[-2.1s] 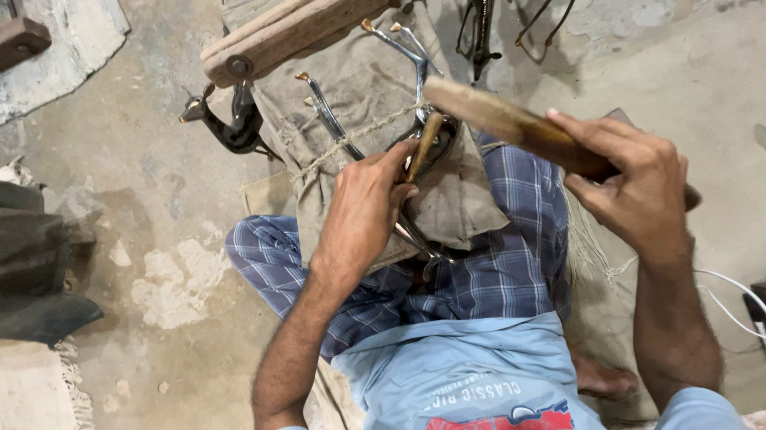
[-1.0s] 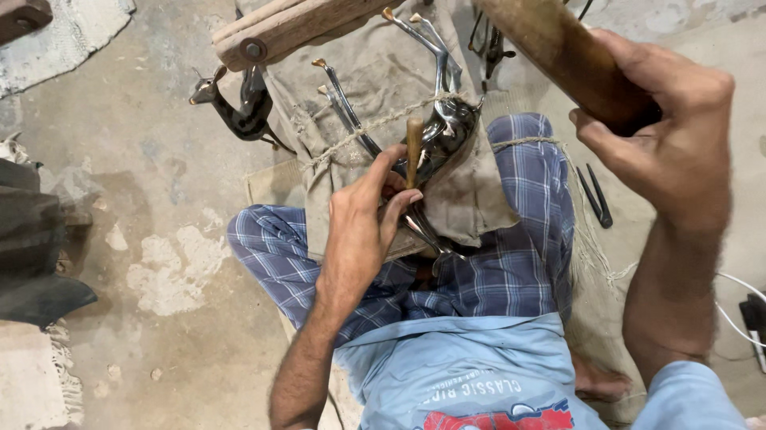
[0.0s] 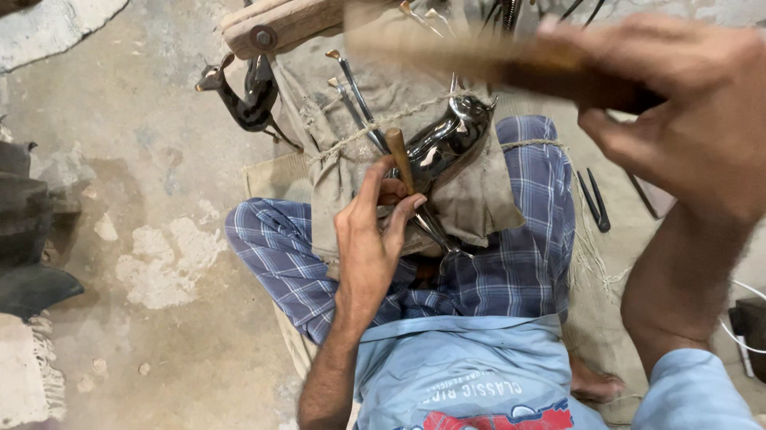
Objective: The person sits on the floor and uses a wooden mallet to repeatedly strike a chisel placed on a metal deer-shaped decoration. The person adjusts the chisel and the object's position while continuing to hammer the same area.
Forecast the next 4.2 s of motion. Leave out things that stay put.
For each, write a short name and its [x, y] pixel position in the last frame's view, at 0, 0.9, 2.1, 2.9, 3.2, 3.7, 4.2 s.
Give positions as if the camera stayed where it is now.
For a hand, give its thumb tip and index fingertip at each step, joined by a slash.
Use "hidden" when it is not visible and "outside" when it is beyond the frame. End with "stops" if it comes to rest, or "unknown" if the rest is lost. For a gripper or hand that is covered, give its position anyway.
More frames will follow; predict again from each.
flat wooden mallet: [557, 72] [535, 69] [400, 125] [426, 141] [446, 128] [489, 115] [533, 97]
wooden-handled chisel: [402, 164] [342, 180] [355, 198] hidden hidden [375, 174] [393, 155]
left hand: [414, 200]/[394, 160] [375, 192]/[334, 170] [384, 191]/[341, 184] [384, 200]/[349, 192] [388, 198]/[346, 188] [391, 188]/[363, 165] [400, 189]/[380, 144]
right hand: [587, 103]/[544, 45] [579, 95]/[520, 29] [352, 146]/[302, 117] [444, 181]/[345, 133] [441, 158]/[356, 114] [516, 119]/[446, 67] [577, 120]/[523, 56]

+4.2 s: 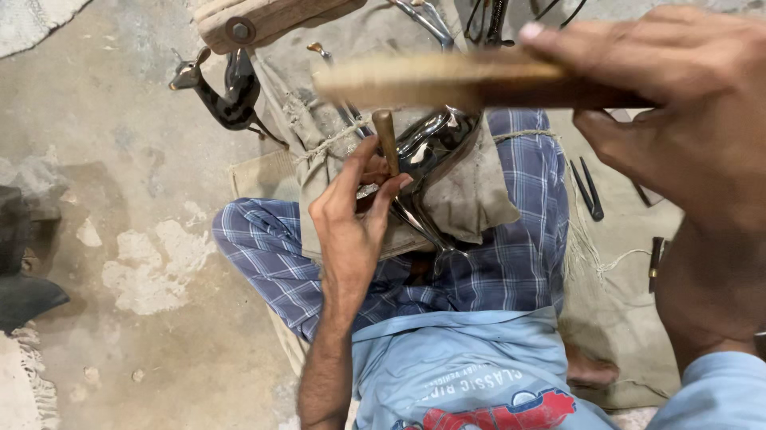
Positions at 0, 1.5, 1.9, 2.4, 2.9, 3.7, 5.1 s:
flat wooden mallet: [539, 81] [629, 188] [572, 229] [561, 150] [595, 127] [534, 161] [560, 198]
wooden-handled chisel: [389, 147] [452, 187] [451, 203] [427, 146] [429, 146] [440, 159] [454, 173]
left hand: [398, 182]/[376, 136] [394, 200]/[453, 166] [398, 199]/[458, 187] [410, 184]/[422, 132] [411, 185]/[423, 131] [415, 191]/[439, 142] [408, 192]/[456, 160]
right hand: [583, 104]/[530, 38] [562, 198]/[573, 177] [558, 210]/[570, 192] [556, 199]/[586, 138] [561, 175]/[586, 126] [555, 194]/[572, 138] [541, 224]/[560, 195]

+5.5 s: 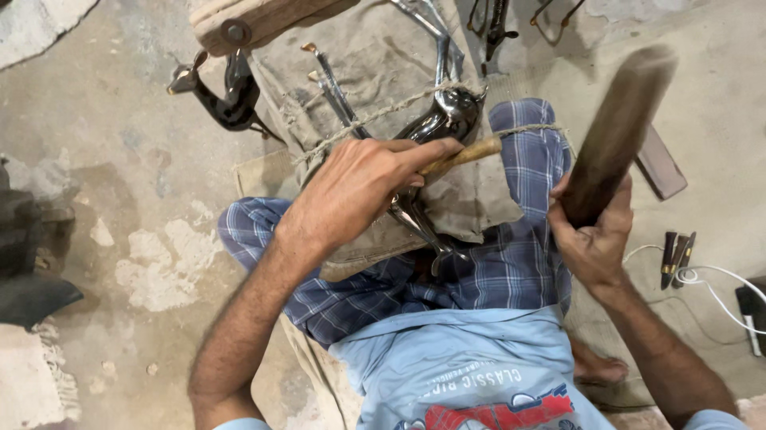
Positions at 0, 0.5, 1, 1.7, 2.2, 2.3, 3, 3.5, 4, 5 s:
flat wooden mallet: [610, 149] [614, 88] [553, 60] [565, 55] [497, 75] [456, 27] [518, 63] [569, 113] [547, 184] [585, 235]
wooden-handled chisel: [457, 158] [436, 137] [414, 130] [362, 155] [360, 155] [363, 153] [378, 137] [415, 129] [465, 179] [465, 180]
left hand: [415, 181]/[452, 142] [412, 173]/[427, 122] [406, 169]/[405, 119] [388, 168]/[345, 140] [390, 169]/[346, 143] [388, 169]/[346, 139] [392, 167]/[366, 124] [411, 168]/[416, 115] [428, 195]/[465, 170] [413, 179]/[462, 160]
right hand: [554, 201]/[577, 155] [570, 140]/[605, 69] [604, 91]/[589, 40] [624, 79]/[584, 16] [546, 76]/[481, 31] [534, 75]/[476, 24] [578, 70]/[513, 21] [589, 152]/[597, 103] [514, 253]/[544, 219] [505, 271]/[532, 248]

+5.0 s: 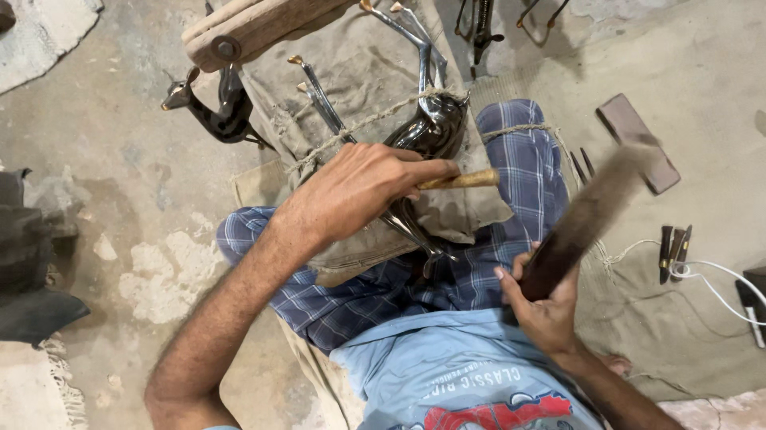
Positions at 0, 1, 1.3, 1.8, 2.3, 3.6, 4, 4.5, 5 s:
flat wooden mallet: [578, 233] [547, 145] [520, 109] [496, 81] [537, 61] [549, 171] [530, 195] [502, 113] [433, 124]
wooden-handled chisel: [455, 182] [398, 145] [379, 147] [377, 148] [389, 146] [445, 163] [449, 175] [355, 181] [358, 187]
left hand: [404, 182]/[451, 162] [398, 178]/[390, 127] [384, 177]/[365, 134] [386, 179]/[365, 138] [391, 179]/[379, 136] [409, 192]/[441, 147] [405, 180]/[445, 158] [380, 187]/[341, 163] [382, 191]/[346, 173]
right hand: [501, 271]/[527, 247] [537, 201]/[565, 141] [562, 153]/[546, 90] [543, 106]/[504, 36] [573, 106]/[559, 29] [551, 209]/[570, 153] [534, 241]/[548, 181] [543, 136]/[547, 71] [480, 112]/[407, 72]

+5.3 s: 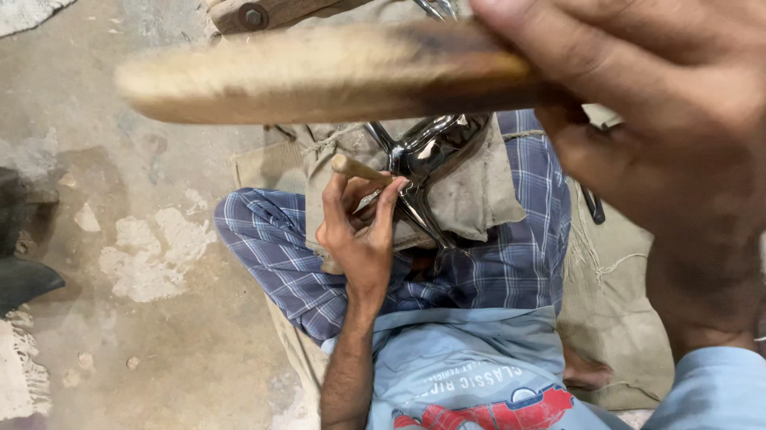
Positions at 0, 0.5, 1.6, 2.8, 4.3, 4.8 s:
flat wooden mallet: [455, 69] [556, 80] [479, 15] [594, 99] [580, 14] [575, 55]
wooden-handled chisel: [365, 172] [376, 152] [363, 146] [439, 106] [394, 91] [402, 93]
left hand: [393, 185]/[351, 161] [394, 181]/[362, 142] [394, 175]/[348, 140] [415, 147]/[436, 93] [407, 135]/[389, 84] [411, 140]/[396, 87]
right hand: [543, 98]/[480, 55] [561, 86]/[512, 49] [506, 45]/[433, 15] [554, 155]/[580, 106] [587, 48]/outside [605, 67]/[593, 9]

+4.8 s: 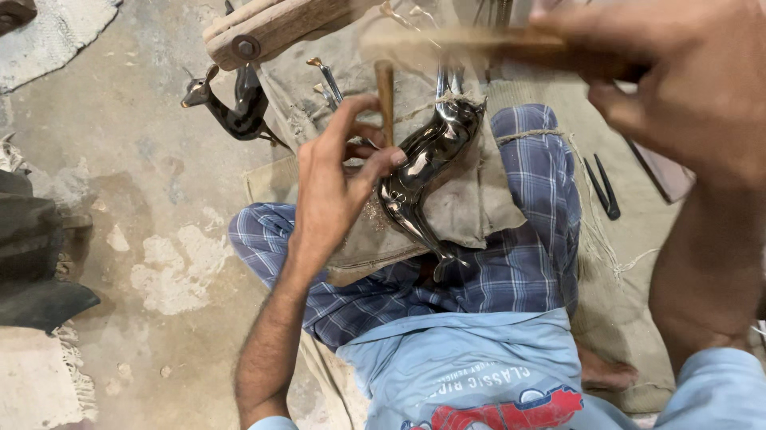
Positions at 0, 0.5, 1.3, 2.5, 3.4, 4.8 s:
flat wooden mallet: [557, 55] [569, 90] [600, 134] [575, 81] [573, 37] [587, 66]
wooden-handled chisel: [387, 107] [420, 110] [448, 131] [416, 118] [380, 130] [415, 113]
left hand: [399, 153]/[379, 103] [410, 161]/[413, 101] [410, 161]/[443, 117] [407, 162]/[411, 113] [395, 168]/[372, 119] [413, 159]/[404, 100]
right hand: [590, 64]/[570, 7] [587, 132]/[580, 71] [558, 186]/[586, 137] [570, 124]/[603, 46] [580, 66]/[566, 4] [604, 97]/[591, 25]

